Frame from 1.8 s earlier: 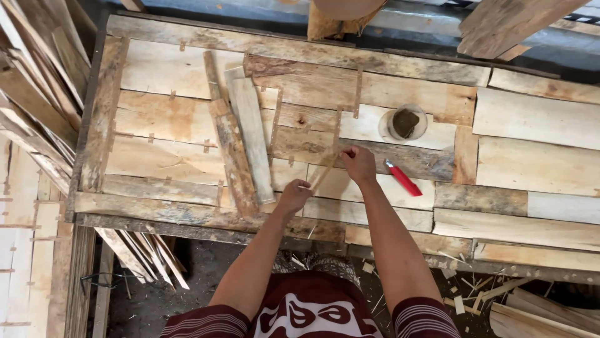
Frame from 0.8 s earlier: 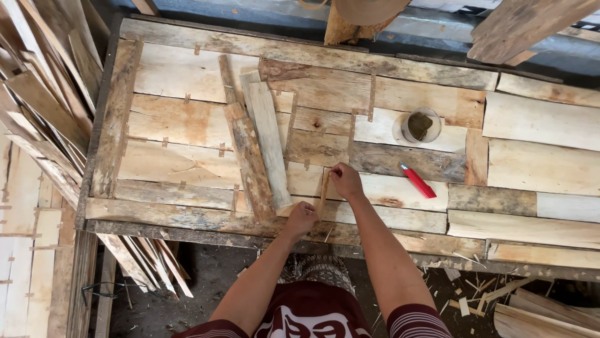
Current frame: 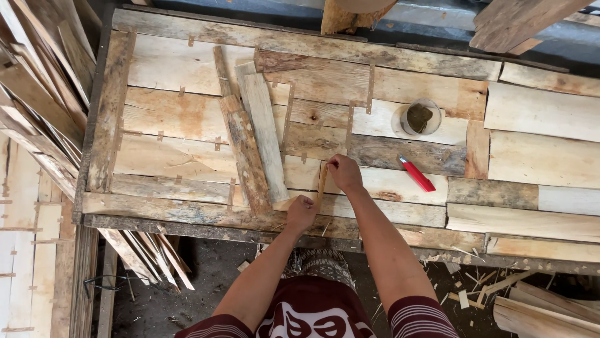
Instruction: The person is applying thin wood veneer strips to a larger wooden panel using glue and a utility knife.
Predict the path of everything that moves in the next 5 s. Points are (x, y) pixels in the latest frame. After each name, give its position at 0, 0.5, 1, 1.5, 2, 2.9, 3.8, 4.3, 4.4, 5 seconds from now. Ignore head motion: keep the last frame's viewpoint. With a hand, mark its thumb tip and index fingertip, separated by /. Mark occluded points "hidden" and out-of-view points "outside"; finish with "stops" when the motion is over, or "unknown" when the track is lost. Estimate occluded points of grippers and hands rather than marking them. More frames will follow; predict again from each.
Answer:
right hand: (327, 165)/(329, 164) (322, 163)/(324, 162) (324, 161)/(327, 161) (323, 160)/(327, 159) (323, 161)/(329, 157) (326, 159)/(331, 159) (318, 165)/(331, 168) (315, 175)/(331, 163) (315, 177)/(329, 165) (314, 188)/(328, 173)

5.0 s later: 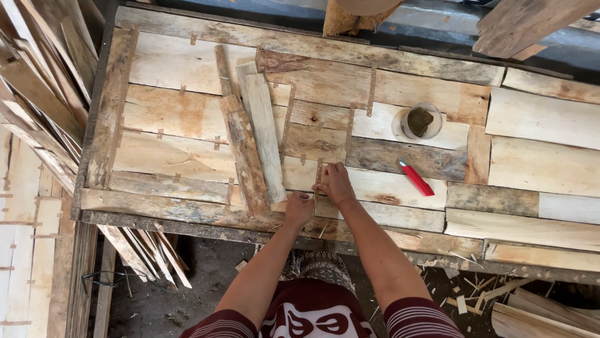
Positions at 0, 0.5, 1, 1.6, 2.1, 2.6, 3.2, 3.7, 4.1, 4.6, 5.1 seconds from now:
left hand: (313, 200)/(305, 197) (314, 200)/(304, 197) (311, 201)/(304, 196) (309, 201)/(303, 198) (310, 204)/(303, 201) (304, 204)/(303, 199) (309, 213)/(305, 199) (306, 209)/(304, 200) (309, 213)/(304, 201) stops
right hand: (313, 188)/(327, 173) (321, 183)/(327, 179) (317, 188)/(326, 189) (315, 186)/(325, 189) (316, 187)/(326, 189) (319, 187)/(326, 188) (324, 213)/(324, 198) (327, 219)/(325, 202) (328, 217)/(323, 200) stops

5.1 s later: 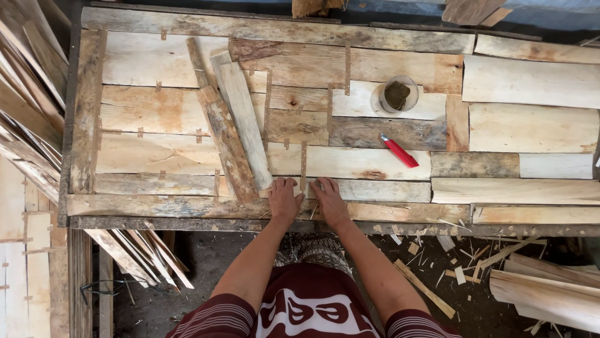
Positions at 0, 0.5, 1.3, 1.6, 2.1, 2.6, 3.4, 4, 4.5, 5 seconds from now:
left hand: (302, 197)/(294, 184) (302, 196)/(293, 183) (302, 196)/(292, 182) (302, 197)/(293, 184) (301, 195)/(293, 183) (289, 190)/(291, 181) (303, 186)/(289, 182) (303, 188)/(291, 181) (305, 169)/(291, 165) (304, 168)/(292, 163)
right hand: (323, 199)/(312, 182) (312, 180)/(315, 179) (302, 179)/(315, 180) (299, 181)/(315, 181) (303, 189)/(314, 175) (304, 187)/(316, 182) (301, 194)/(314, 181) (299, 178)/(320, 172) (300, 179)/(320, 174) (301, 162)/(319, 166)

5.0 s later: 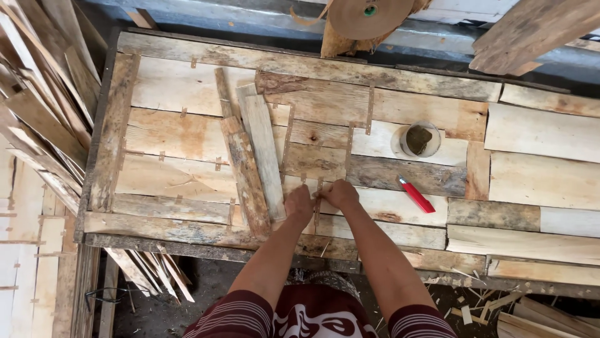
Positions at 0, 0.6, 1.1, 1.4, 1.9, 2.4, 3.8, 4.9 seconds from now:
right hand: (314, 196)/(332, 201) (314, 195)/(330, 194) (319, 175)/(329, 188) (317, 177)/(324, 178) (312, 181)/(316, 180) (316, 179)/(318, 175) (319, 173)/(328, 180) (314, 225)/(330, 221)

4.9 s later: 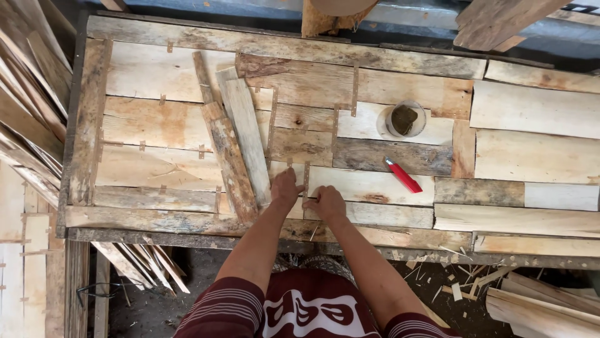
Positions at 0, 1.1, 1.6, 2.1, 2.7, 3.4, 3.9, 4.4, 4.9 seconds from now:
left hand: (304, 189)/(293, 180) (296, 213)/(303, 193) (294, 214)/(301, 194) (287, 211)/(301, 197) (287, 209)/(300, 197) (285, 215)/(299, 198) (296, 214)/(301, 196) (338, 196)/(334, 175) (350, 196)/(344, 173)
right hand: (303, 207)/(319, 201) (309, 210)/(311, 202) (313, 210)/(310, 199) (318, 208)/(322, 203) (312, 221)/(306, 209) (319, 238)/(315, 231) (353, 209)/(355, 194) (385, 187)/(392, 170) (395, 186)/(402, 169)

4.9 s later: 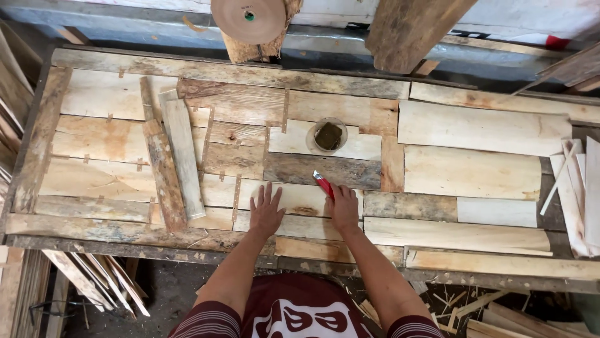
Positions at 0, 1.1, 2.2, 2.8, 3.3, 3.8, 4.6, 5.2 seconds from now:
left hand: (285, 210)/(279, 187) (244, 157)/(243, 148) (234, 74)/(224, 54) (240, 86)/(230, 69) (245, 91)/(235, 75) (240, 89)/(239, 83) (240, 80)/(234, 66) (237, 74)/(227, 55)
right hand: (327, 199)/(333, 183) (272, 135)/(271, 128) (271, 41)/(286, 32) (263, 53)/(274, 44) (276, 45)/(285, 37) (278, 35)/(290, 28) (282, 36)/(294, 28) (280, 38)/(285, 32)

